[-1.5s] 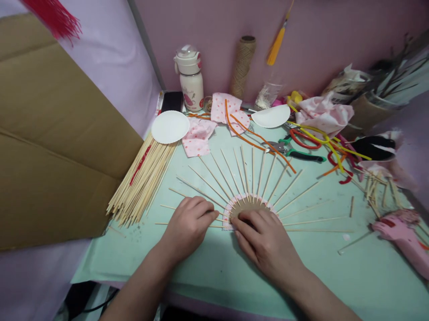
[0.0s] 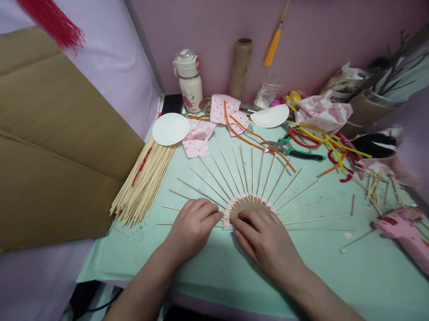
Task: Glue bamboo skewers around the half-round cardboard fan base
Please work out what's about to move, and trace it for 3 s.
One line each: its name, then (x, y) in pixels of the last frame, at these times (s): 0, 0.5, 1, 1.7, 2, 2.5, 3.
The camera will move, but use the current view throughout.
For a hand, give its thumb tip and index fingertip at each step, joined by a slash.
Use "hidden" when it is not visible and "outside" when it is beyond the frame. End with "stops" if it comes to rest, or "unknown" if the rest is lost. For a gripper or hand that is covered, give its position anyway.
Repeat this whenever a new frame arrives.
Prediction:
left hand: (218, 217)/(223, 216) (218, 217)/(224, 216) (219, 224)/(228, 220) (217, 189)/(219, 189) (218, 187)/(218, 190) (219, 188)/(217, 193) (219, 190)/(215, 195)
right hand: (236, 228)/(231, 221) (237, 229)/(231, 220) (242, 223)/(237, 214) stops

